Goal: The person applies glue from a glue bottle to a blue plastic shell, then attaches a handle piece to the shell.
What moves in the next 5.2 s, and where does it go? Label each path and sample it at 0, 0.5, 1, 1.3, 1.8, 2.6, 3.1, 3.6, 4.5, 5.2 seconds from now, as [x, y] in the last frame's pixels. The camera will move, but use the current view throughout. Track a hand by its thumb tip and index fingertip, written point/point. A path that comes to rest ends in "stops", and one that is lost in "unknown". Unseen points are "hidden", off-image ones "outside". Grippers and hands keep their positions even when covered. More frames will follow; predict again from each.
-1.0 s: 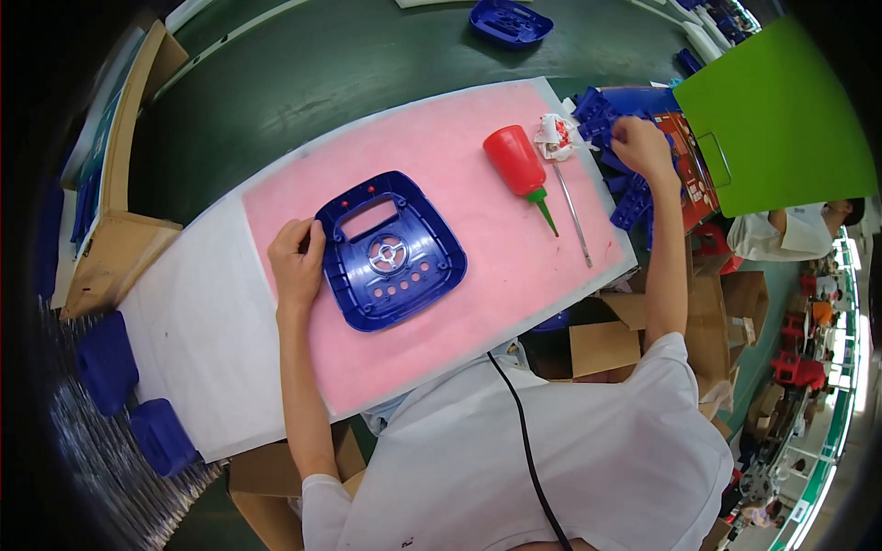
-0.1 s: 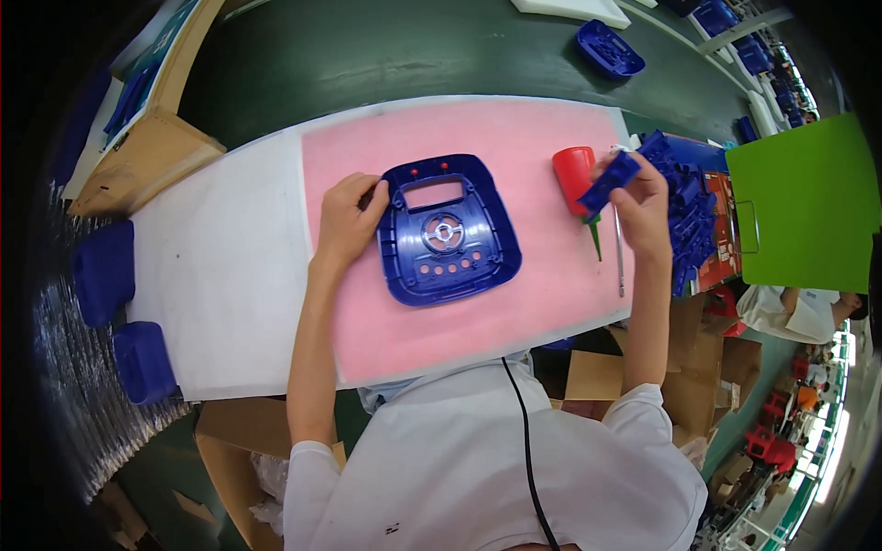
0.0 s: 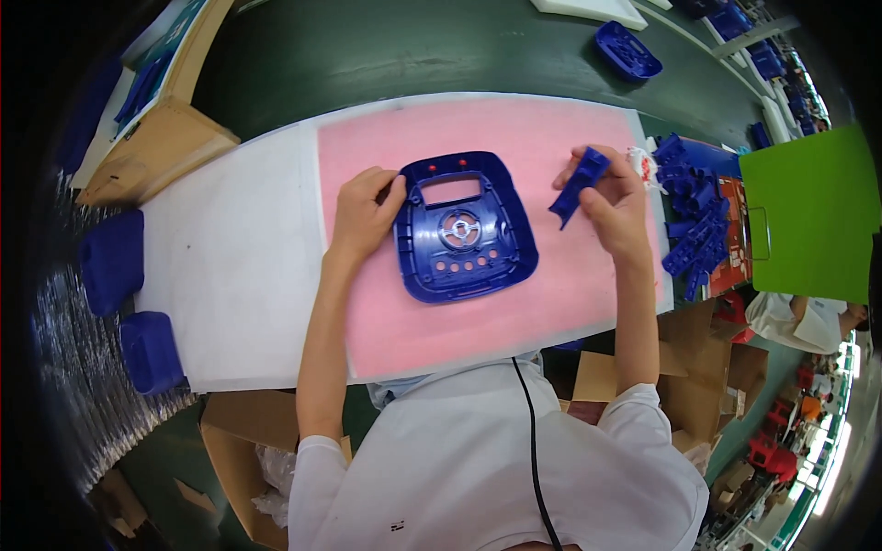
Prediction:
blue plastic shell: [463, 229] [463, 229] [464, 231] [465, 230] [465, 231] [464, 230] [462, 229] [470, 225] [482, 28] [482, 28]
blue plastic handle piece: [579, 186] [436, 160] [434, 164] [434, 165] [437, 168] [439, 168] [430, 170] [445, 165] hidden hidden
left hand: [403, 181]/[400, 179] [427, 190]/[415, 155] [426, 182]/[420, 154] [424, 180]/[418, 152] [423, 183]/[417, 162] [408, 178]/[404, 148] [380, 171]/[390, 148] [377, 162]/[384, 151] [260, 187]/[272, 181] [162, 347]/[142, 351]
right hand: [575, 195]/[578, 149] [430, 150]/[448, 148] [457, 170]/[448, 156] [461, 171]/[454, 157] [464, 173]/[459, 158] [460, 166]/[451, 125] [431, 170]/[431, 137] [456, 175]/[453, 156] [612, 531]/[610, 457] [721, 504]/[688, 474]

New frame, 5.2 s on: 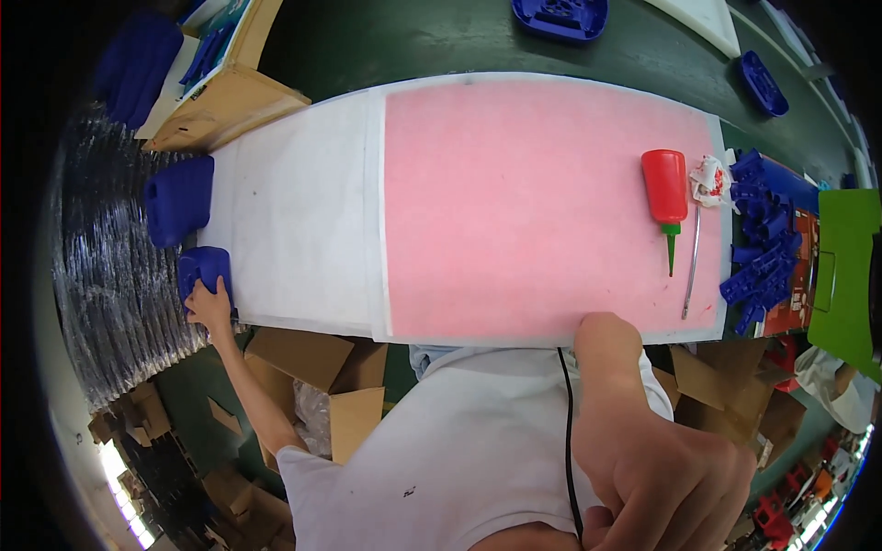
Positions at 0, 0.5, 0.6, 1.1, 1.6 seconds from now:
blue plastic shell: [204, 275] [172, 238] [235, 175] [496, 103] [480, 113]
left hand: [220, 279]/[199, 281] [196, 287]/[165, 276] [255, 265]/[214, 233] [462, 219]/[446, 147] [322, 119]/[383, 96]
right hand: outside/[639, 531] outside/[649, 525] outside/[647, 533] [689, 550]/[679, 505] [651, 515]/[644, 484]

